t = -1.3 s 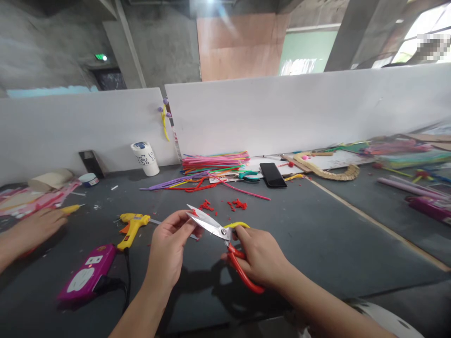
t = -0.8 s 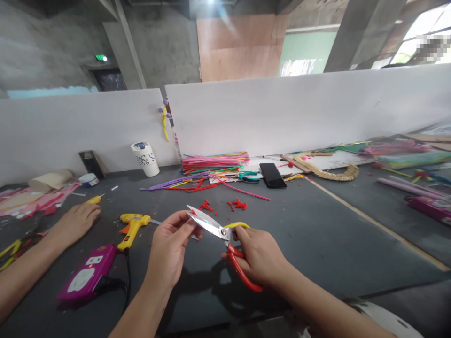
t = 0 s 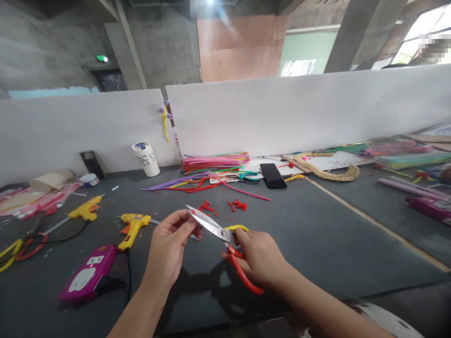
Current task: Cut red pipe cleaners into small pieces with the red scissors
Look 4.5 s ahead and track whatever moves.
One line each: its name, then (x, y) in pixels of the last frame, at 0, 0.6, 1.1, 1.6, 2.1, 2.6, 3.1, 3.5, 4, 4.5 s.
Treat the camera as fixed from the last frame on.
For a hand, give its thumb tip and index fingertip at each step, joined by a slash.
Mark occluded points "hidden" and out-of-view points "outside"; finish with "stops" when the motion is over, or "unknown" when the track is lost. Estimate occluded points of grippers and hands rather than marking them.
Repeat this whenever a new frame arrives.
scissors with red and yellow handles: (228, 240) (240, 215) (233, 215) (229, 219) (232, 216) (228, 220) (227, 237) stops
small red pipe cleaner piece: (193, 213) (217, 230) (225, 243) (224, 237) (227, 238) (224, 241) (198, 215) (193, 215) stops
left hand: (196, 219)/(197, 218) (218, 232)/(220, 236) (227, 243)/(228, 248) (223, 241)/(223, 242) (219, 236)/(217, 244) (227, 242)/(227, 245) (199, 219)/(200, 218) stops
right hand: (226, 252)/(237, 249) (230, 232)/(230, 233) (227, 236)/(228, 237) (229, 240)/(227, 239) (231, 236)/(230, 237) (230, 240)/(230, 240) (219, 253)/(230, 239) (225, 254)/(234, 245) (224, 253)/(235, 245) (223, 254)/(235, 249)

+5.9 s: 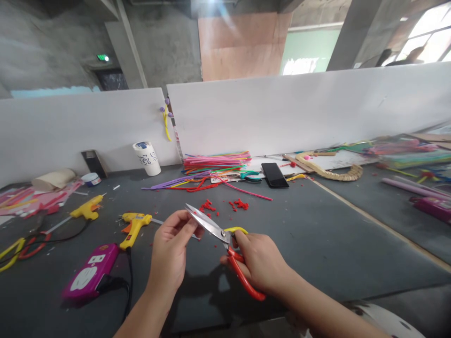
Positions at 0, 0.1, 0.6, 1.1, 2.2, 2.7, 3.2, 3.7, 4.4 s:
scissors with red and yellow handles: (228, 243) (228, 243) (226, 245) (227, 244) (229, 236) (235, 217) (231, 219) (230, 217) (236, 222)
small red pipe cleaner piece: (195, 214) (195, 214) (193, 213) (194, 215) (199, 217) (224, 239) (226, 239) (226, 239) (203, 219)
left hand: (197, 219)/(198, 218) (197, 219)/(198, 217) (195, 218)/(195, 215) (195, 218)/(195, 217) (201, 220)/(200, 219) (228, 242)/(228, 245) (224, 236)/(226, 244) (227, 243)/(227, 243) (207, 224)/(205, 221)
right hand: (221, 259)/(236, 252) (221, 259)/(237, 251) (222, 256)/(236, 255) (222, 257)/(235, 254) (221, 248)/(234, 253) (229, 234)/(229, 238) (230, 238)/(230, 239) (234, 239)/(234, 239) (228, 234)/(239, 235)

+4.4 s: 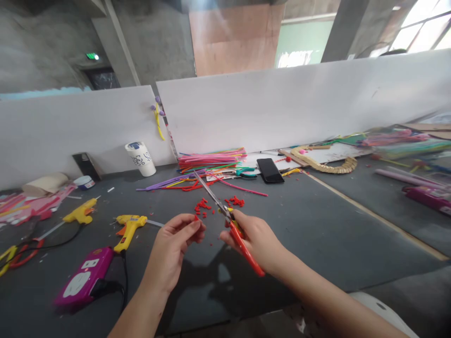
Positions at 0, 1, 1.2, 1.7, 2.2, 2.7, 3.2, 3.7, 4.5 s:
scissors with red and yellow handles: (230, 220) (223, 237) (222, 237) (222, 238) (229, 221) (225, 215) (224, 214) (229, 211) (224, 216)
small red pipe cleaner piece: (196, 219) (185, 214) (185, 214) (185, 214) (204, 222) (216, 237) (219, 235) (214, 230) (217, 236)
left hand: (200, 223)/(198, 221) (187, 218)/(188, 217) (187, 219)/(188, 218) (187, 218)/(188, 217) (205, 227)/(205, 227) (215, 239)/(216, 242) (215, 237)/(217, 237) (214, 234)/(214, 236) (215, 238)/(217, 242)
right hand: (222, 232)/(233, 233) (220, 247)/(233, 242) (219, 248)/(233, 243) (219, 247)/(234, 246) (221, 234)/(228, 239) (221, 236)/(222, 238) (228, 235)/(227, 236) (224, 229)/(223, 231) (220, 235)/(221, 237)

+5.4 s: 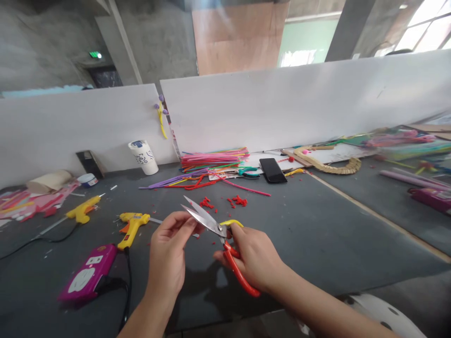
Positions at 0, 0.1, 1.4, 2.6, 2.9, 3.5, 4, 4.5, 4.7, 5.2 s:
scissors with red and yellow handles: (224, 238) (224, 238) (227, 235) (232, 216) (238, 206) (233, 216) (232, 213) (232, 212) (238, 203) (231, 213)
small red pipe cleaner piece: (195, 214) (194, 214) (192, 214) (224, 231) (227, 229) (226, 237) (224, 232) (221, 230) (214, 224) (223, 234)
left hand: (194, 220)/(194, 218) (194, 220)/(194, 218) (193, 219)/(192, 215) (225, 235)/(229, 242) (219, 236)/(218, 255) (227, 241)/(226, 243) (222, 237)/(220, 237) (222, 236)/(221, 235) (215, 229)/(213, 229) (222, 235)/(222, 237)
right hand: (218, 250)/(228, 240) (218, 250)/(229, 241) (218, 244)/(231, 249) (231, 236)/(230, 236) (232, 225)/(232, 226) (230, 234)/(230, 236) (228, 232)/(226, 232) (228, 228)/(228, 229) (227, 218)/(228, 222) (227, 230)/(227, 232)

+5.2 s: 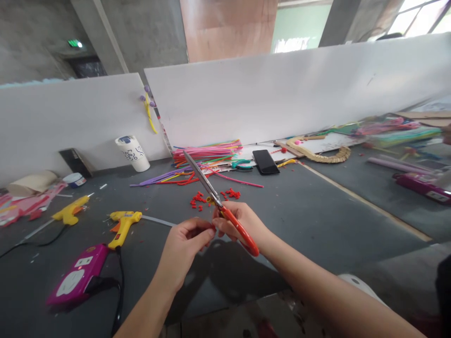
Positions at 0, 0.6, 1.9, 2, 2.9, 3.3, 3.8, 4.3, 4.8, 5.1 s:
scissors with red and yellow handles: (221, 207) (225, 213) (223, 233) (223, 232) (217, 217) (209, 221) (223, 207) (221, 217) (223, 236) (223, 237)
small red pipe cleaner piece: (214, 228) (196, 216) (178, 211) (178, 211) (209, 221) (207, 228) (207, 223) (212, 225) (186, 218) (185, 221)
left hand: (213, 229)/(214, 230) (197, 220)/(195, 217) (185, 221)/(185, 216) (185, 220)/(185, 216) (206, 223)/(206, 224) (209, 225)/(211, 226) (204, 223)/(206, 227) (210, 229)/(212, 233) (183, 220)/(184, 217) (184, 223)/(182, 218)
right hand: (217, 224)/(217, 225) (212, 226)/(222, 223) (217, 244)/(230, 235) (217, 244)/(230, 235) (214, 229)/(215, 229) (212, 233)/(216, 229) (216, 223)/(217, 226) (218, 232)/(219, 233) (212, 261)/(228, 240) (213, 262)/(231, 243)

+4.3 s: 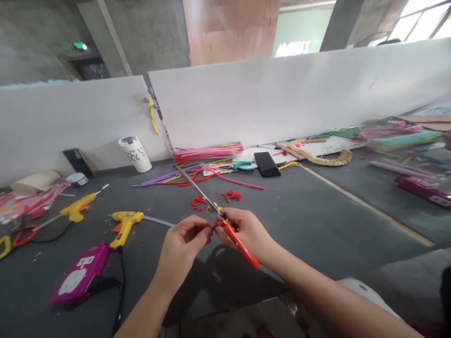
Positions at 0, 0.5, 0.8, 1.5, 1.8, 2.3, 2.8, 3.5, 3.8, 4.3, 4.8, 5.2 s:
scissors with red and yellow handles: (223, 219) (225, 238) (225, 239) (224, 240) (224, 240) (235, 209) (252, 181) (237, 188) (233, 190) (230, 187) (217, 207) (218, 212)
small red pipe cleaner piece: (214, 226) (188, 218) (187, 221) (187, 222) (187, 221) (196, 214) (215, 211) hidden hidden hidden hidden hidden
small red pipe cleaner piece: hidden hidden hidden hidden hidden hidden hidden (199, 198) (202, 202) (209, 212) (211, 223) (214, 228)
left hand: (212, 230)/(214, 234) (186, 220)/(186, 218) (186, 224)/(185, 219) (186, 227)/(185, 220) (186, 224)/(185, 219) (193, 217)/(195, 217) (211, 212)/(212, 215) (200, 200)/(202, 201) (211, 205)/(212, 209) (210, 209)/(208, 209) (211, 226)/(206, 223) (214, 230)/(209, 224)
right hand: (220, 233)/(221, 234) (214, 262)/(229, 241) (214, 263)/(232, 244) (213, 262)/(234, 247) (212, 261)/(234, 250) (228, 216)/(236, 234) (247, 186)/(258, 196) (243, 192)/(249, 194) (240, 195)/(246, 197) (227, 201)/(233, 205) (214, 224)/(216, 225) (218, 230)/(220, 231)

